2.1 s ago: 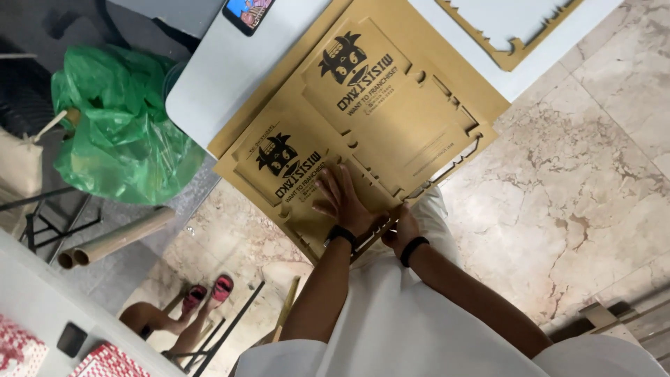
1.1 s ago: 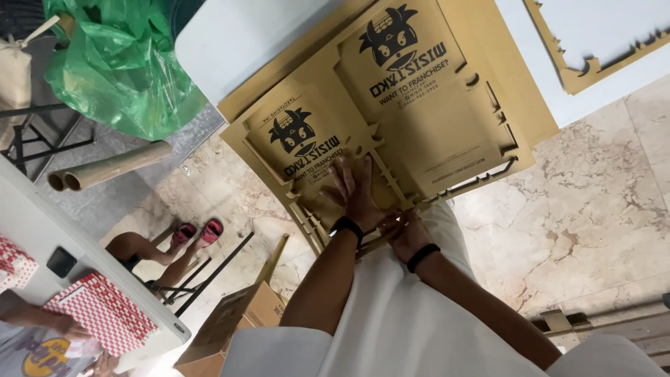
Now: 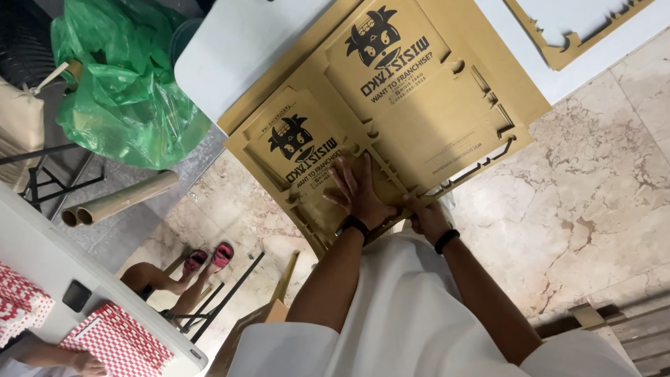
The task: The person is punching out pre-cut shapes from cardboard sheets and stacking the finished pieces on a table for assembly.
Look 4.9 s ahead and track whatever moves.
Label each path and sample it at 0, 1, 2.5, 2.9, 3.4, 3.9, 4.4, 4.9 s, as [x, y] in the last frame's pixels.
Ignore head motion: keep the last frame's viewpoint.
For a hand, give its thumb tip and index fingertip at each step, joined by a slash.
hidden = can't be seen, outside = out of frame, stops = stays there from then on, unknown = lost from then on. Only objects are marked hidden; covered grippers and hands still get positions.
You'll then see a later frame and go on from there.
die-cut brown cardboard frames (bundle): [372, 136] [367, 126] [358, 146] [358, 148] [360, 145] [361, 140] [360, 143] [354, 151]
left hand: [394, 211]/[365, 153] [374, 209]/[364, 153] [287, 209]/[271, 183] [285, 221]/[269, 188] [292, 219]/[271, 186] [293, 203]/[280, 181] [288, 198]/[275, 183] [268, 207]/[261, 182]

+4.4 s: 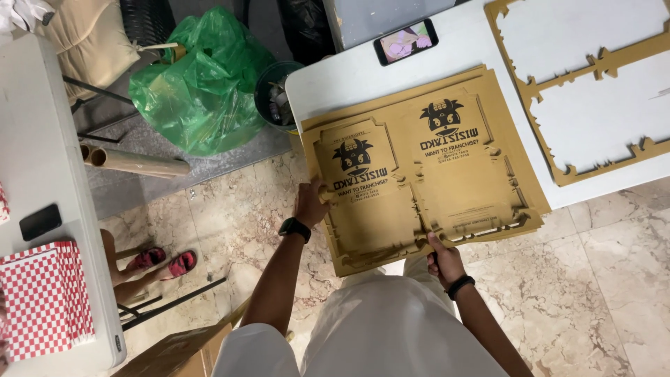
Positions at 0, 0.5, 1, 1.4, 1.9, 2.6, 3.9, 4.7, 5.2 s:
die-cut brown cardboard frames (bundle): [411, 180] [411, 179] [411, 179] [411, 179] [412, 181] [412, 178] [422, 165] [456, 168] [441, 173]
left hand: [333, 201]/[329, 184] [333, 188]/[338, 167] [336, 210]/[333, 187] [338, 210]/[334, 187] [334, 206]/[332, 187] [333, 208]/[332, 188] [343, 196]/[345, 176] [430, 213]/[447, 165] [387, 194]/[393, 161]
right hand: [429, 233]/[426, 248] [429, 234]/[425, 247] [430, 234]/[426, 247] [429, 234]/[426, 248] [431, 235]/[428, 249] [430, 234]/[427, 251] [507, 156]/[490, 122] [508, 165]/[495, 143] [505, 161]/[496, 145]

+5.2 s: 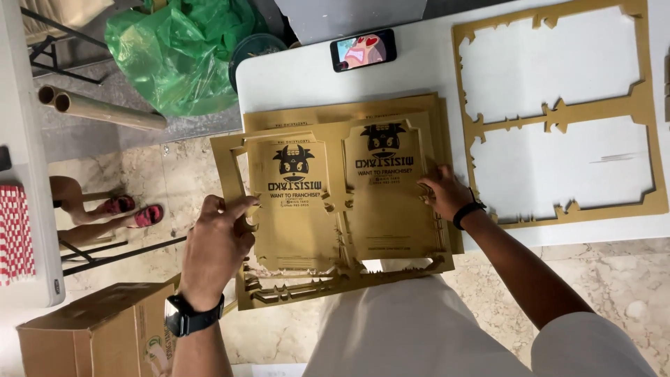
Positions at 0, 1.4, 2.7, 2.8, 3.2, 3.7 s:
die-cut brown cardboard frames (bundle): [337, 206] [338, 200] [342, 236] [346, 259] [376, 352] [482, 302]
left hand: [242, 233]/[257, 201] [237, 234]/[253, 198] [209, 321]/[234, 280] [217, 339]/[240, 299] outside/[258, 359] [254, 372]/[256, 354]
right hand: [425, 199]/[421, 180] [485, 199]/[468, 175] [518, 217]/[499, 186] [526, 237]/[505, 205] [570, 300]/[550, 262] outside

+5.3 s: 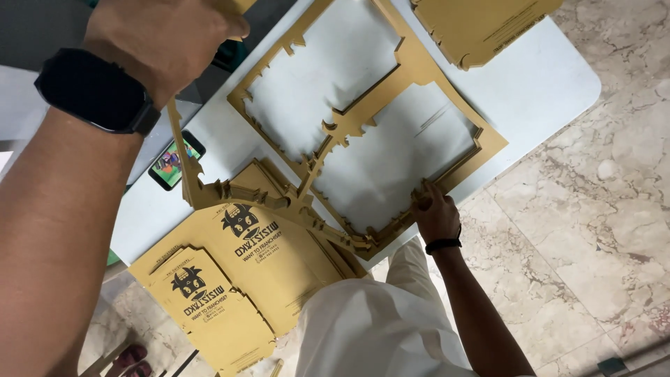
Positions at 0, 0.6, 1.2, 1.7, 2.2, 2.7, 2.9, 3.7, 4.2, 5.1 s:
die-cut brown cardboard frames (bundle): [335, 131] [340, 128] [346, 128] [344, 122] [350, 115] [350, 116] [350, 114] [350, 114] [345, 107] [354, 117]
left hand: [188, 36]/[243, 29] [200, 34]/[238, 37] [226, 37]/[258, 31] [242, 26]/[266, 26] [253, 26]/[283, 19] [253, 24]/[283, 27] [252, 17]/[285, 21] [238, 13]/[284, 19] [254, 10]/[292, 11] [264, 35]/[298, 40]

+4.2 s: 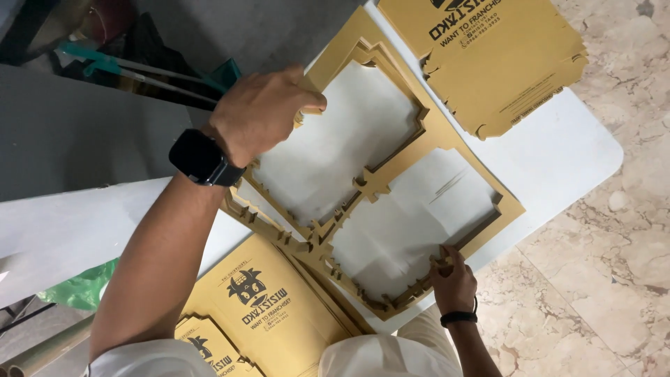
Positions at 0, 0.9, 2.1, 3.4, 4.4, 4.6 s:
left hand: [281, 111]/[320, 108] [282, 106]/[315, 107] [284, 119]/[309, 112] [275, 217]/[259, 201] [290, 218]/[294, 211] [290, 219]/[293, 210]

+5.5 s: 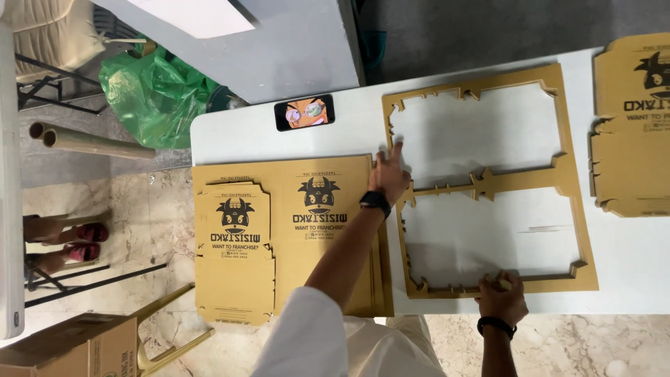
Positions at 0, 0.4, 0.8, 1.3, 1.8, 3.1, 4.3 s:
left hand: [403, 172]/[400, 138] [422, 201]/[427, 182] [423, 191]/[422, 185] [424, 201]/[415, 170] [414, 199]/[402, 186] stops
right hand: [482, 278]/[500, 275] [483, 277]/[502, 273] [478, 278]/[500, 274] [572, 226]/[590, 209] [551, 190]/[552, 154] [550, 189]/[549, 166] [549, 186]/[552, 160]

